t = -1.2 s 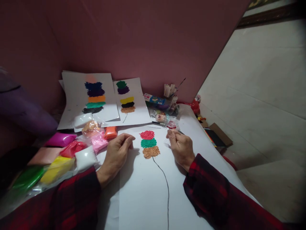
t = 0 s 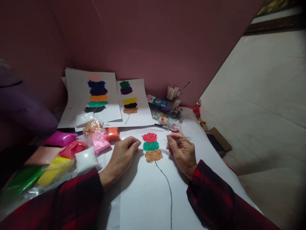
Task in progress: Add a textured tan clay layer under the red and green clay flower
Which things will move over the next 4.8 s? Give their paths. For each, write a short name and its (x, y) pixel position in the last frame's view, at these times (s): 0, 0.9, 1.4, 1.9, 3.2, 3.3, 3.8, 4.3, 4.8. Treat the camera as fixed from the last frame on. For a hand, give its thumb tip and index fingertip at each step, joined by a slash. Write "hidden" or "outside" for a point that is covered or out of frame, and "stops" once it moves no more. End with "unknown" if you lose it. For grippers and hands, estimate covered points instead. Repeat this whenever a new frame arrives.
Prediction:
clear plastic fork: (172, 141) (166, 146) (165, 147) (166, 146) (168, 146) (168, 146) (172, 144) (162, 149) (162, 148)
right hand: (169, 139)/(168, 141) (160, 145)/(159, 148) (159, 146)/(158, 148) (161, 145)/(159, 148) (163, 144)/(162, 148) (163, 144)/(162, 148) (165, 142)/(165, 147) (157, 148)/(155, 149) (157, 148)/(155, 150)

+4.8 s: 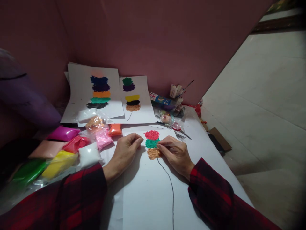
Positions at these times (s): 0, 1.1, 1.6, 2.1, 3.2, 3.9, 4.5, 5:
right hand: (160, 145)/(158, 147) (157, 146)/(155, 146) (157, 147)/(155, 145) (157, 146)/(155, 146) (158, 146)/(156, 146) (158, 146)/(156, 146) (155, 149)/(153, 147) (154, 149)/(152, 147)

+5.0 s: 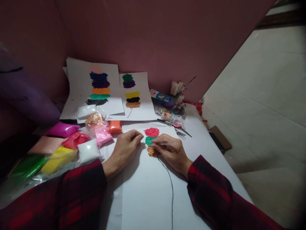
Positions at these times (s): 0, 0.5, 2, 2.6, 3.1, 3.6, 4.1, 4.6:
clear plastic fork: (160, 144) (161, 144) (160, 144) (163, 145) (161, 148) (163, 150) (160, 150) (164, 149)
left hand: (143, 136)/(143, 141) (143, 136)/(143, 141) (142, 136)/(143, 141) (140, 135)/(142, 136) stops
right hand: (154, 146)/(151, 144) (154, 146)/(152, 145) (154, 145)/(151, 142) (157, 144)/(155, 145) (156, 147)/(155, 148) (158, 149)/(156, 151) (154, 152)/(152, 151) (158, 147)/(157, 149)

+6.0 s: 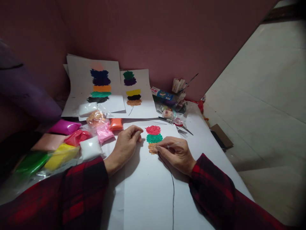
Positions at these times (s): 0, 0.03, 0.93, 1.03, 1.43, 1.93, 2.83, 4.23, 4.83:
clear plastic fork: (164, 148) (164, 148) (163, 148) (164, 147) (163, 149) (163, 157) (163, 161) (174, 170) (166, 165)
right hand: (158, 147)/(156, 149) (158, 147)/(156, 148) (157, 147)/(155, 148) (158, 146)/(157, 147) (156, 147)/(155, 149) (158, 151)/(158, 152) (155, 163)/(155, 163) (161, 163)/(157, 165) (160, 159)/(161, 163)

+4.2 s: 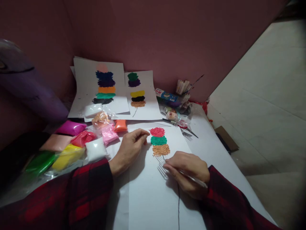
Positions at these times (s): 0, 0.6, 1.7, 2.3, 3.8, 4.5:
clear plastic fork: (181, 174) (171, 169) (168, 166) (175, 181) (177, 154) (183, 148)
left hand: (147, 136)/(149, 136) (148, 135)/(150, 138) (147, 136)/(150, 136) (152, 148)/(156, 150) (148, 135)/(147, 138) (155, 151)/(152, 149)
right hand: (167, 166)/(163, 168) (166, 162)/(166, 167) (160, 166)/(159, 167) (162, 176)/(161, 175) (170, 151)/(167, 150) (173, 145)/(173, 145)

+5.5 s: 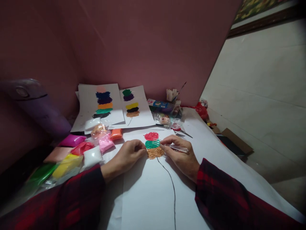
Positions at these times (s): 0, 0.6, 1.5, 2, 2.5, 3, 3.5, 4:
clear plastic fork: (170, 147) (163, 146) (162, 154) (162, 153) (162, 153) stops
left hand: (146, 151)/(146, 153) (139, 143)/(138, 139) (134, 143)/(136, 137) (136, 144)/(137, 141) (138, 145)/(139, 146) (141, 148)/(144, 148) stops
right hand: (162, 145)/(162, 145) (159, 148)/(159, 147) (156, 153)/(158, 152) (157, 153)/(158, 153) (156, 153)/(158, 154) (155, 154)/(156, 154) (155, 155)/(155, 153) (154, 155)/(153, 154)

